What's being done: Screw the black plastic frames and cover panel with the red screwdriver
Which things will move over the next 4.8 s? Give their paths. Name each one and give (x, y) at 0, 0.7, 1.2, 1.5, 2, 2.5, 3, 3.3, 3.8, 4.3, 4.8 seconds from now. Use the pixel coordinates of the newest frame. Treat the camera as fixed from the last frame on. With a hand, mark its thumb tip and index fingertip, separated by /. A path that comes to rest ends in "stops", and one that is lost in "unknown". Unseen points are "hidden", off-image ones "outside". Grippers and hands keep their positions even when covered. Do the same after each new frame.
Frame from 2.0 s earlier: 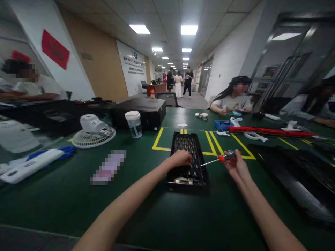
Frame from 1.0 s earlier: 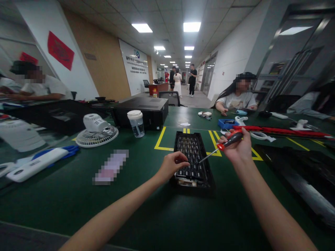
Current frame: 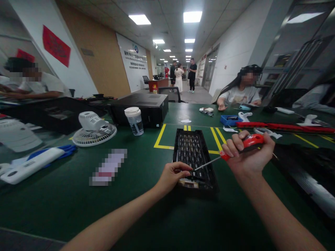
red and black screwdriver: (231, 151) (233, 151) (233, 152) (234, 152) (231, 154) (233, 152) (225, 149) (212, 152) (207, 154) stops
left hand: (190, 173)/(191, 170) (190, 173)/(192, 171) (190, 173)/(191, 171) (191, 174)/(190, 171) (189, 174)/(191, 170) (185, 167)/(185, 162) (174, 160)/(174, 156) stops
right hand: (266, 133)/(247, 139) (271, 133)/(249, 140) (273, 133)/(251, 140) (275, 132)/(252, 141) (275, 136)/(245, 144) (283, 135)/(247, 141) (248, 132)/(230, 135) (225, 136)/(213, 140) (218, 138)/(207, 143) (217, 139)/(206, 142) (216, 142)/(203, 145)

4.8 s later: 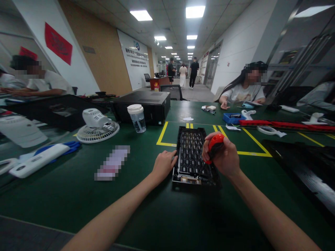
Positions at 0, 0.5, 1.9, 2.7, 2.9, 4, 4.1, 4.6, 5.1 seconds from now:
right hand: (223, 137)/(210, 141) (221, 139)/(209, 140) (218, 142)/(216, 144) (210, 145)/(221, 146) (208, 147)/(221, 146) (222, 140)/(213, 146) (223, 141)/(213, 147) (222, 141)/(212, 146) (220, 140)/(217, 146)

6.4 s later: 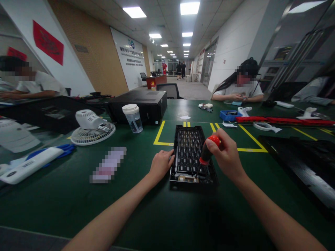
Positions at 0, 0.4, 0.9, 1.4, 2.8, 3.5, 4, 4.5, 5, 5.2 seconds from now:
right hand: (206, 141)/(216, 147) (205, 141)/(218, 147) (204, 141)/(219, 148) (205, 142)/(212, 144) (214, 139)/(204, 148) (217, 136)/(209, 141) (214, 136)/(209, 139) (211, 138)/(210, 140) (206, 140)/(209, 142) (205, 139)/(208, 142)

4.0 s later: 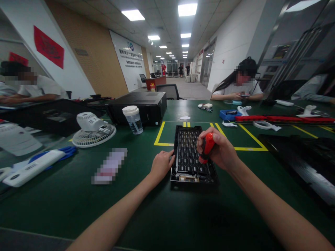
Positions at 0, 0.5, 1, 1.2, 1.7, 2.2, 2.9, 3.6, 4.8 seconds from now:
right hand: (212, 136)/(207, 139) (209, 137)/(208, 139) (205, 139)/(207, 142) (203, 139)/(207, 142) (199, 137)/(205, 141) (200, 136)/(206, 141) (203, 136)/(207, 136) (209, 133)/(202, 141) (212, 133)/(204, 141)

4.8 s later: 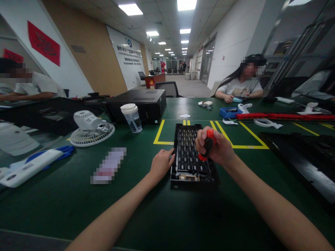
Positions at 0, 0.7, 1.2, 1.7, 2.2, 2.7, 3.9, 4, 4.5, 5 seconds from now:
right hand: (214, 132)/(206, 139) (209, 134)/(203, 139) (208, 135)/(203, 139) (210, 134)/(205, 137) (211, 133)/(206, 137) (210, 134)/(207, 138) (207, 139)/(206, 141) (211, 137)/(209, 143) (214, 132)/(207, 143) (212, 131)/(206, 142)

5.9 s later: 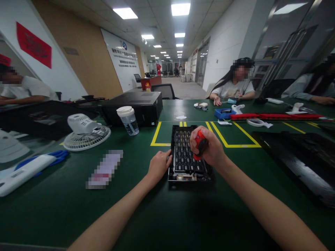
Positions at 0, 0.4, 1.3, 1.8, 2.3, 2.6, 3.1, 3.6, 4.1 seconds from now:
right hand: (202, 130)/(196, 138) (203, 131)/(198, 138) (206, 130)/(200, 136) (205, 133)/(199, 137) (204, 132)/(198, 137) (202, 131)/(197, 136) (197, 136)/(196, 139) (198, 136)/(193, 139) (194, 140)/(196, 147)

